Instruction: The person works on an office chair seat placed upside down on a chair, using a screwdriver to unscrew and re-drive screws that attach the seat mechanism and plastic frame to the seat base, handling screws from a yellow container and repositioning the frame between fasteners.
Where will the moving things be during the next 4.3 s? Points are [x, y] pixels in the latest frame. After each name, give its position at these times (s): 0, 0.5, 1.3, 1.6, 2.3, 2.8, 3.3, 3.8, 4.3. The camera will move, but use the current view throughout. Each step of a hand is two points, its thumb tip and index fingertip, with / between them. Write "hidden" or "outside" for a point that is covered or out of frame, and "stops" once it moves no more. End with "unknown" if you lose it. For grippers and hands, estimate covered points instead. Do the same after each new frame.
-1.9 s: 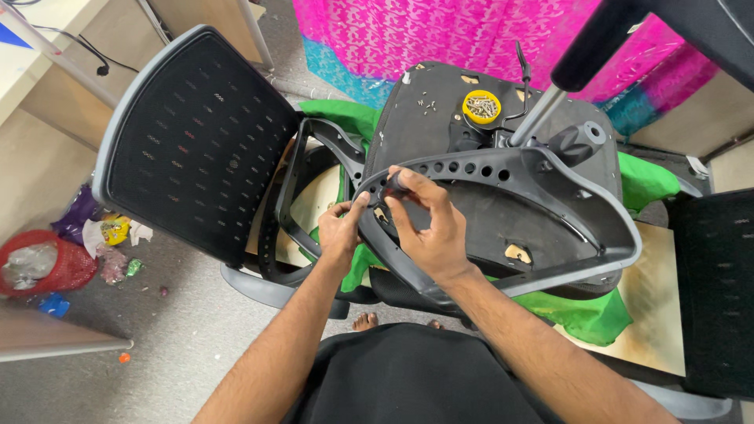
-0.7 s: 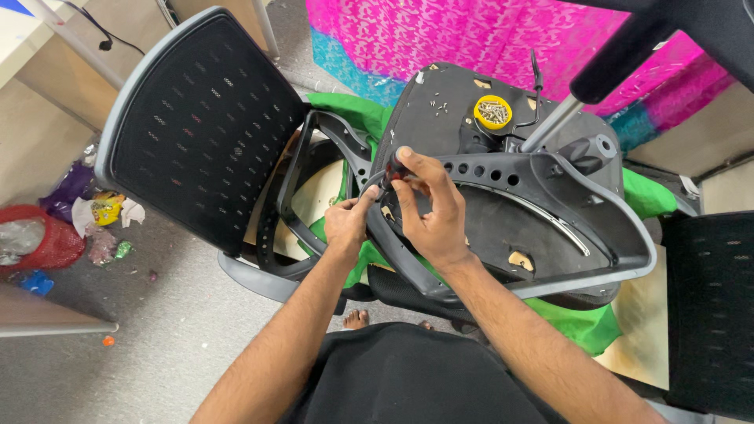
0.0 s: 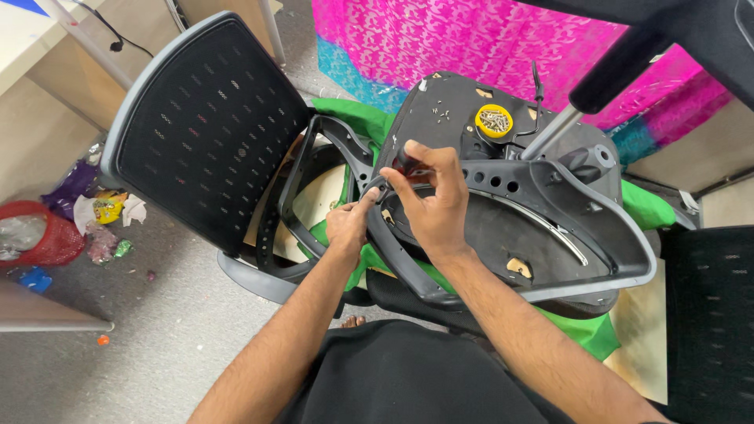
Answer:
red and black screwdriver: [401, 166] [405, 154] [413, 156] [412, 159] [401, 156] [397, 157] stops
right hand: [387, 173]/[410, 146] [392, 160]/[409, 130] [407, 140]/[431, 115] [407, 147]/[427, 122] [405, 157]/[412, 122] [392, 162]/[402, 126] [401, 160]/[408, 123] [397, 155]/[412, 122] [385, 151]/[401, 125]

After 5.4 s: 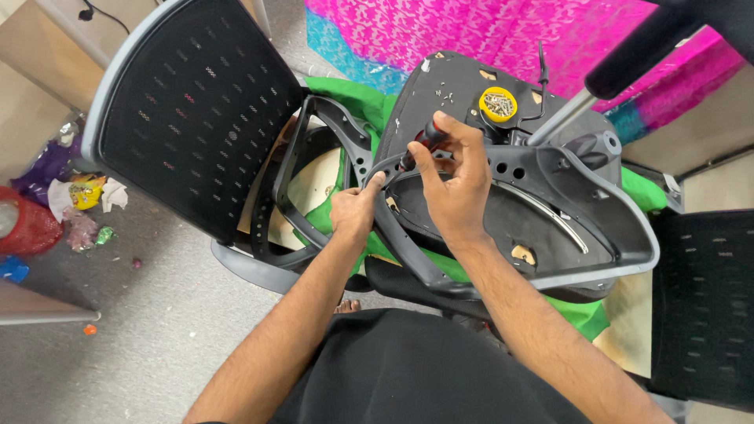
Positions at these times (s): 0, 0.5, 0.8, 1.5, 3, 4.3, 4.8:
red and black screwdriver: [418, 147] [496, 176] [517, 186] [517, 183] [537, 188] [536, 192] [531, 191]
gray plastic armrest frame with holes: [510, 170] [484, 163] [497, 168] stops
left hand: [382, 174]/[374, 202] [388, 175]/[365, 190] [390, 160]/[370, 164] [425, 107]/[418, 107] [436, 159]/[440, 160] [439, 161]/[443, 160] [441, 184]/[442, 175]
right hand: [415, 150]/[439, 119] [499, 177]/[539, 156] [508, 188]/[542, 170] [504, 188]/[539, 169] [568, 193]/[601, 193] [561, 199]/[598, 196] [558, 195]/[596, 192]

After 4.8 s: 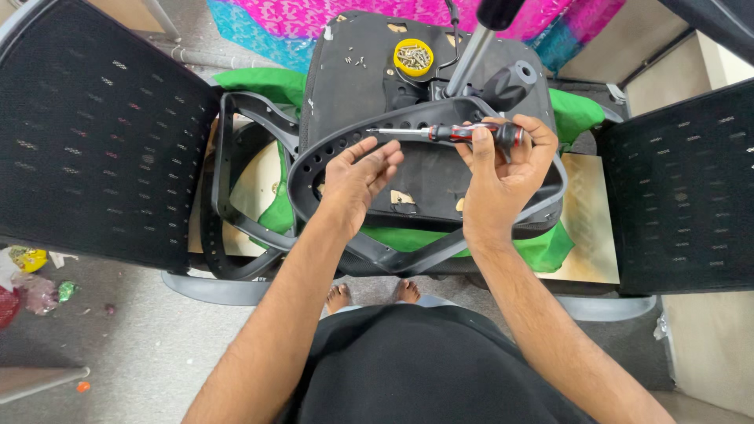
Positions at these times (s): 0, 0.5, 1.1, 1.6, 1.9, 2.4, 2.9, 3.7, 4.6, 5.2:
red and black screwdriver: [454, 134] [420, 143] [432, 144] [449, 143] [452, 145] [440, 150] [433, 153] [434, 155] [434, 152] [423, 153]
small metal screw: [371, 130] [358, 148] [371, 144] [388, 140] [391, 141] [374, 150] [372, 153] [373, 155] [375, 154] [369, 156]
left hand: [373, 148]/[373, 138] [331, 146]/[319, 140] [368, 140]/[350, 135] [381, 136]/[345, 135] [377, 135]/[351, 140] [370, 143]/[349, 152] [371, 147]/[353, 152] [370, 146]/[351, 154] [368, 149]/[353, 156] [370, 151]/[354, 160]
right hand: [479, 132]/[516, 119] [429, 148]/[467, 127] [435, 151]/[471, 131] [455, 151]/[495, 132] [461, 151]/[502, 133] [445, 156]/[486, 135] [438, 159]/[475, 138] [438, 161]/[476, 140] [438, 159]/[475, 139] [425, 160]/[459, 137]

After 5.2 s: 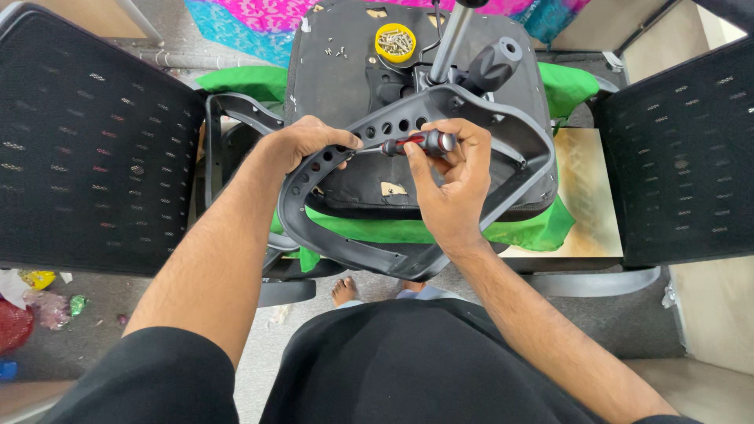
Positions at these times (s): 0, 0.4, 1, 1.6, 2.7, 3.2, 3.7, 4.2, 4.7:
red and black screwdriver: [406, 145] [405, 145] [406, 141] [404, 129] [395, 125] [401, 134] [396, 135] [386, 143] [390, 155]
right hand: [410, 152]/[442, 126] [407, 152]/[439, 126] [404, 148]/[443, 120] [409, 140]/[443, 93] [389, 135]/[420, 96] [387, 143]/[439, 111] [385, 145]/[428, 121] [389, 159]/[415, 140] [397, 174]/[425, 156]

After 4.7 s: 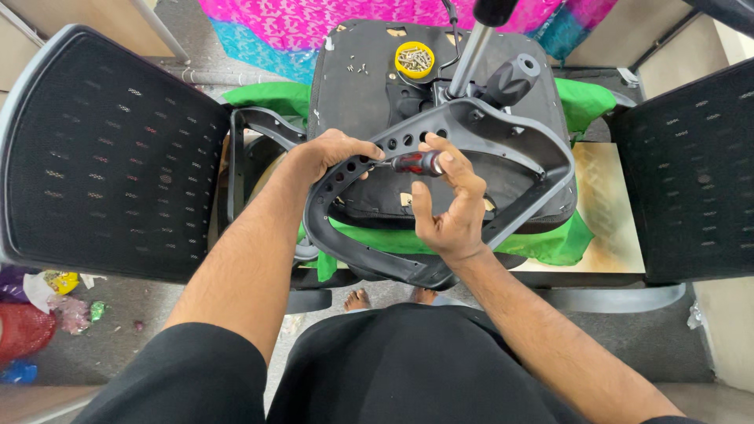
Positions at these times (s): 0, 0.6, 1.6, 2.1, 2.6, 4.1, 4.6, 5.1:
red and black screwdriver: [412, 163] [427, 165] [416, 170] [427, 168] [423, 174] [420, 169] [415, 173] [413, 172]
right hand: [418, 181]/[447, 164] [418, 169]/[444, 153] [412, 171]/[431, 164] [422, 176]/[433, 165] [424, 180]/[426, 163] [410, 176]/[429, 169] [422, 179]/[422, 164] [413, 186]/[423, 157]

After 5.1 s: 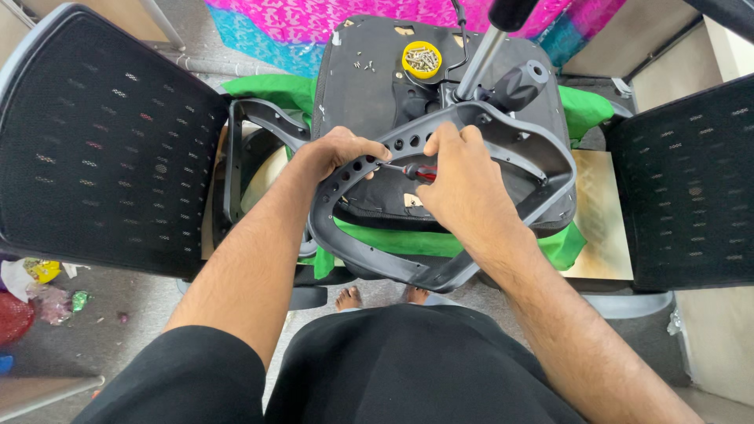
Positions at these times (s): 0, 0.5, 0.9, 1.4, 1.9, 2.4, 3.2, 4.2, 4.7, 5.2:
right hand: [423, 186]/[434, 159] [418, 181]/[433, 157] [415, 184]/[434, 162] [411, 169]/[438, 178] [412, 185]/[428, 188] [427, 199]/[431, 170] [433, 194]/[443, 174] [436, 190]/[436, 173] [415, 176]/[442, 191] [421, 184]/[414, 172]

